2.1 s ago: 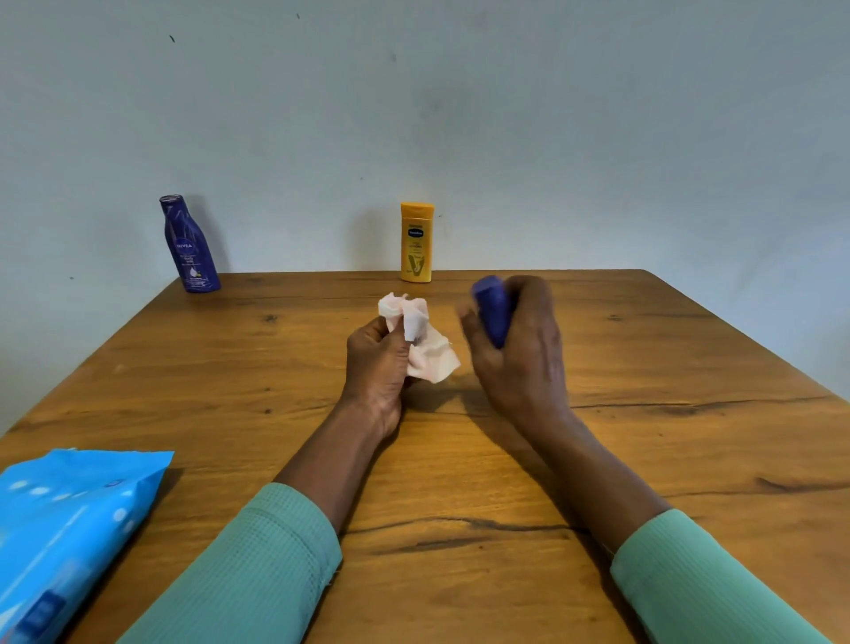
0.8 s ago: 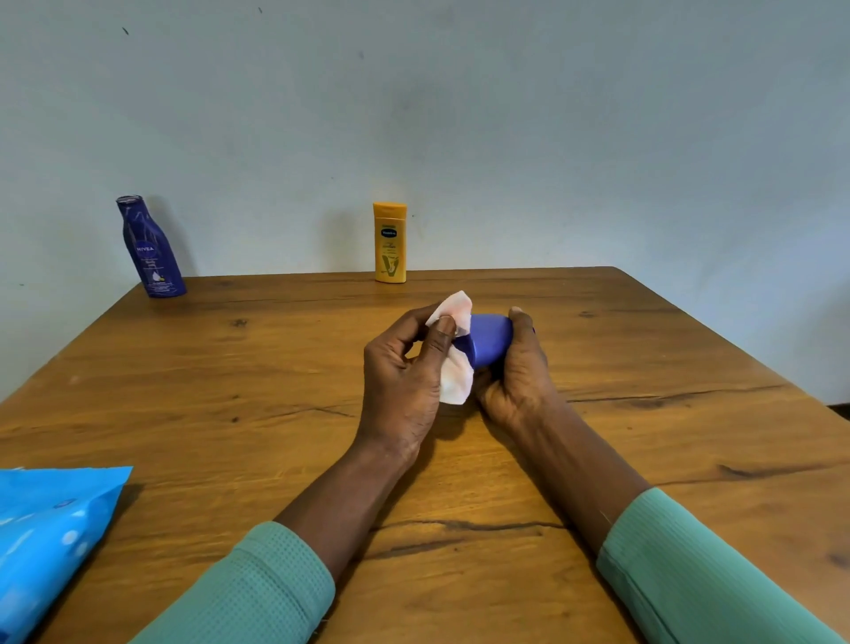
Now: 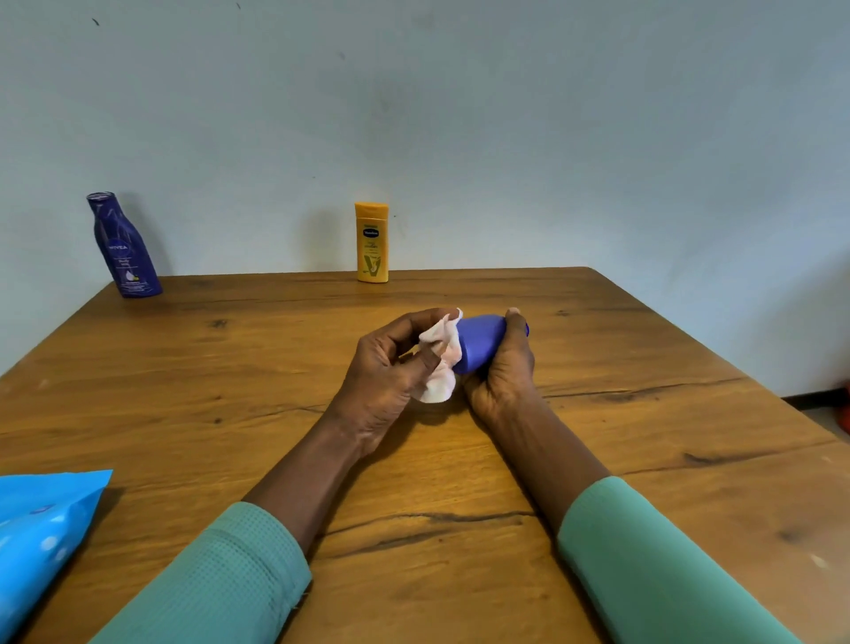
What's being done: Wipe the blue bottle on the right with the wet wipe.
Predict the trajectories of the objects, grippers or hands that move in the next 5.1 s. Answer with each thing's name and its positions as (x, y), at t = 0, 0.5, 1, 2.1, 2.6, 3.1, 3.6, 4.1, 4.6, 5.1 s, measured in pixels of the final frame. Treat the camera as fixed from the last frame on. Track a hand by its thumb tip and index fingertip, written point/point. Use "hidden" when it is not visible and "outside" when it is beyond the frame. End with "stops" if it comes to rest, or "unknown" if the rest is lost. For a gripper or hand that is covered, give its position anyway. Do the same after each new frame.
plain dark blue bottle: (481, 340) (463, 333) (474, 328) (496, 320) (475, 320) (445, 332) (471, 321) (459, 330) (460, 316) (443, 311)
crumpled white wet wipe: (440, 356) (405, 350) (448, 358) (446, 318) (432, 332) (398, 342) (435, 327) (428, 329) (424, 332) (402, 326)
left hand: (445, 348)/(450, 315) (419, 332)/(421, 319) (461, 358)/(455, 317) (459, 343)/(457, 315) (439, 342)/(421, 303) (396, 311)/(405, 335) (440, 342)/(434, 311) (430, 335)/(433, 323) (425, 345)/(428, 315) (409, 337)/(389, 302)
right hand: (503, 311)/(481, 329) (479, 296)/(471, 316) (460, 298)/(434, 329) (510, 293)/(500, 331) (485, 296)/(481, 326) (455, 297)/(451, 323) (482, 297)/(447, 323) (470, 299)/(428, 320) (472, 293)/(427, 318) (434, 290)/(450, 298)

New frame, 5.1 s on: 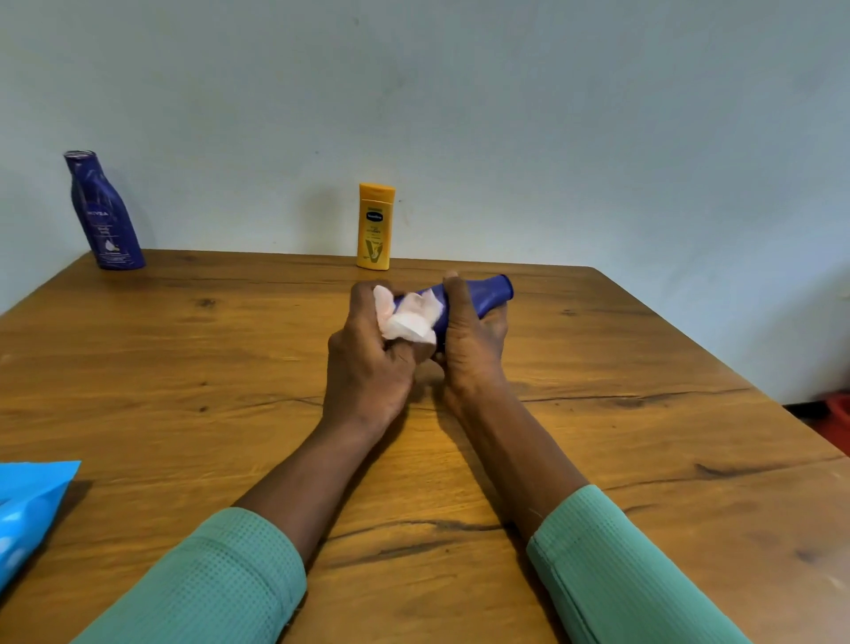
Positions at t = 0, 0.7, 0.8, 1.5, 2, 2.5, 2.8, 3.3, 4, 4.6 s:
plain dark blue bottle: (452, 303) (427, 297) (432, 305) (427, 374) (403, 376) (433, 340) (415, 368) (463, 328) (421, 366) (461, 325)
crumpled white wet wipe: (409, 316) (373, 309) (381, 310) (406, 330) (389, 317) (433, 353) (402, 320) (443, 354) (423, 334) (439, 360)
left hand: (416, 329)/(397, 289) (368, 291)/(380, 287) (370, 297)/(382, 283) (404, 297)/(385, 283) (384, 311)/(363, 279) (436, 350)/(406, 291) (400, 293)/(392, 289) (428, 341)/(425, 313) (408, 289)/(415, 300) (422, 322)/(442, 332)
right hand: (444, 279)/(459, 290) (435, 284)/(437, 291) (443, 293)/(441, 293) (408, 306)/(381, 319) (391, 304)/(376, 315) (446, 266)/(418, 297) (419, 283)/(390, 299) (503, 285)/(462, 295) (416, 286)/(404, 300) (495, 279)/(459, 293)

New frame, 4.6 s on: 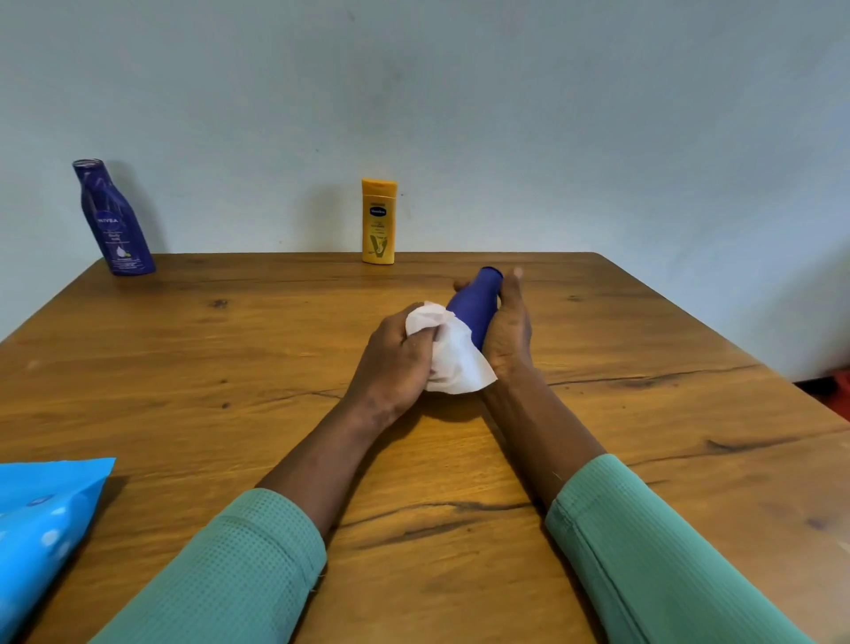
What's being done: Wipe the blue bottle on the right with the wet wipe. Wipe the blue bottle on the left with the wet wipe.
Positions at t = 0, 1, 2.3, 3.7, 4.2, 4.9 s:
plain dark blue bottle: (470, 315) (514, 263) (541, 230) (563, 251) (564, 248) (529, 227)
crumpled white wet wipe: (452, 349) (463, 355) (474, 345) (488, 341) stops
left hand: (433, 313)/(453, 322) (469, 335)/(449, 316) (468, 319)/(456, 309) (491, 324)/(477, 317) stops
right hand: (502, 268)/(466, 283) (559, 201)/(558, 219) (550, 216)/(585, 211) (550, 252)/(579, 233) (571, 258)/(582, 255) (532, 244)/(543, 221)

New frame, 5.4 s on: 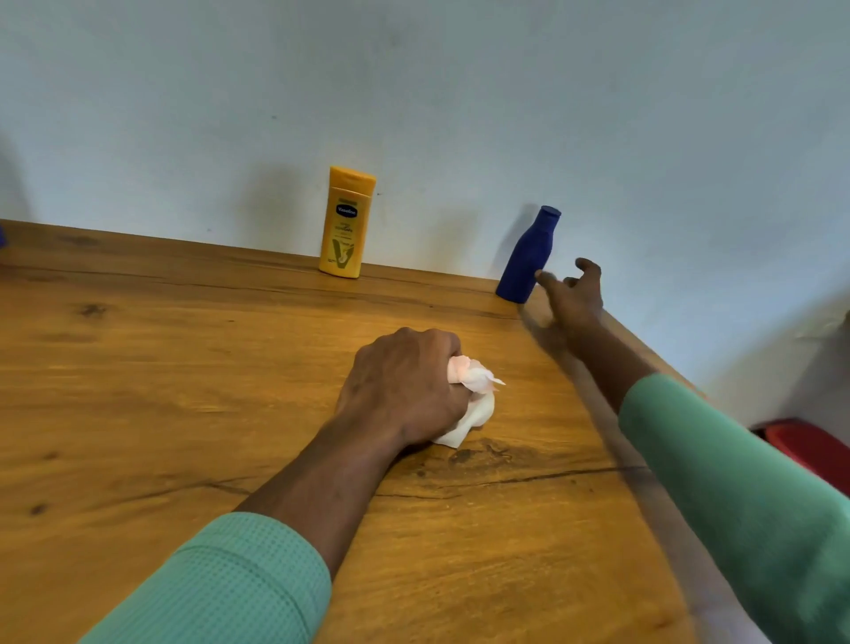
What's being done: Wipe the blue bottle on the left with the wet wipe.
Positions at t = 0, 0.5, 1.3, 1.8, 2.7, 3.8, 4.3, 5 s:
blue Nivea lotion bottle: (3, 235) (3, 235) outside (139, 214) (310, 335) (284, 347) (342, 325) (338, 331)
crumpled white wet wipe: (471, 396) (327, 306) (39, 259) (182, 319) (198, 387) (278, 346) (316, 416) (311, 391)
left hand: (479, 375)/(460, 363) (300, 292)/(292, 285) (31, 188)/outside (193, 226)/(130, 216) (123, 289)/(130, 304) (288, 345)/(247, 350) (343, 435)/(294, 400) (330, 404)/(316, 356)
right hand: (536, 278)/(572, 264) (322, 317)/(338, 292) (225, 383)/(234, 363) (212, 346)/(240, 316) (310, 292)/(279, 310) (296, 292)/(232, 318) (379, 289)/(317, 308) (354, 304)/(315, 316)

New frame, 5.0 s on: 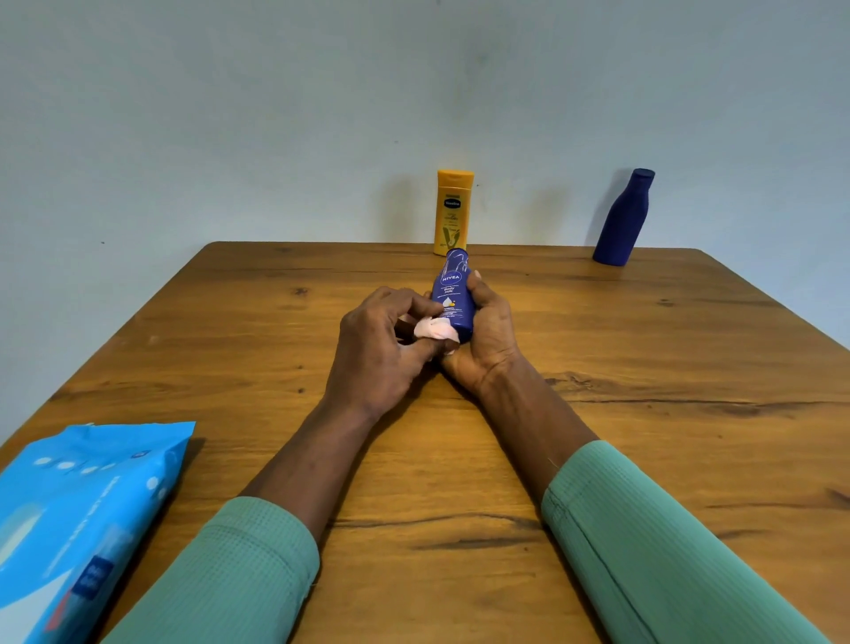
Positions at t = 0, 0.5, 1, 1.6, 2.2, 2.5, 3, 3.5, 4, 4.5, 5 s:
blue Nivea lotion bottle: (452, 295) (434, 304) (469, 290) (464, 293) (457, 293) (463, 284) (473, 292) (465, 283) (465, 294) (458, 296) (457, 292)
crumpled white wet wipe: (436, 329) (401, 326) (468, 322) (446, 316) (430, 307) (465, 309) (443, 309) (421, 299) (434, 305) (425, 300) (425, 319)
left hand: (448, 338)/(437, 306) (418, 292)/(411, 303) (460, 331)/(461, 305) (436, 324)/(439, 301) (427, 303)/(425, 292) (454, 318)/(453, 290) (437, 308)/(434, 289) (423, 303)/(426, 293) (437, 303)/(435, 289) (437, 309)/(436, 293) (435, 320)/(432, 294)
right hand: (461, 271)/(435, 283) (444, 276)/(411, 287) (483, 272)/(440, 283) (479, 270)/(443, 281) (470, 273)/(437, 276) (479, 271)/(438, 280) (487, 276)/(453, 274) (482, 270)/(448, 278) (477, 277)/(447, 287) (466, 274)/(443, 289) (448, 275)/(439, 286)

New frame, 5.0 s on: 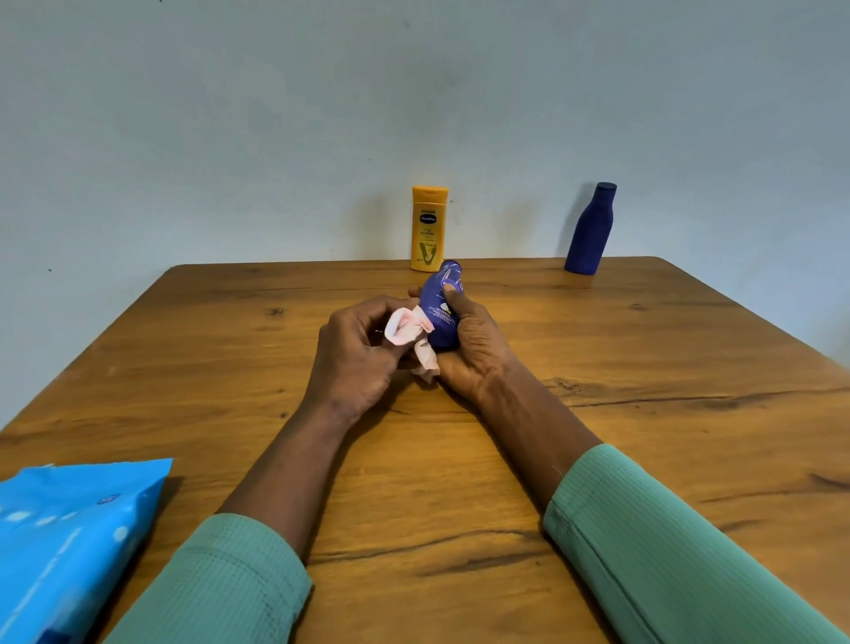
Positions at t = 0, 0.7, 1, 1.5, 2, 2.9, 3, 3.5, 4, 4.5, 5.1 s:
blue Nivea lotion bottle: (440, 305) (413, 299) (425, 295) (468, 308) (468, 301) (456, 303) (455, 295) (442, 302) (439, 306) (441, 307) (423, 307)
crumpled white wet wipe: (412, 332) (386, 331) (395, 314) (434, 342) (455, 358) (430, 345) (451, 354) (430, 320) (420, 355) (434, 318) (400, 316)
left hand: (422, 333)/(418, 306) (400, 324)/(376, 285) (387, 296)/(389, 285) (436, 332)/(433, 322) (462, 344)/(457, 329) (437, 326)/(432, 328) (451, 326)/(441, 327) (422, 313)/(422, 303) (435, 355)/(439, 313) (426, 316)/(426, 302) (410, 297)/(406, 291)
right hand: (431, 288)/(421, 300) (424, 286)/(407, 294) (425, 285)/(418, 289) (444, 289)/(443, 298) (440, 294)/(447, 306) (466, 256)/(434, 298) (481, 252)/(432, 296) (458, 262)/(409, 288) (459, 266)/(416, 284) (446, 267)/(410, 288) (425, 267)/(390, 291)

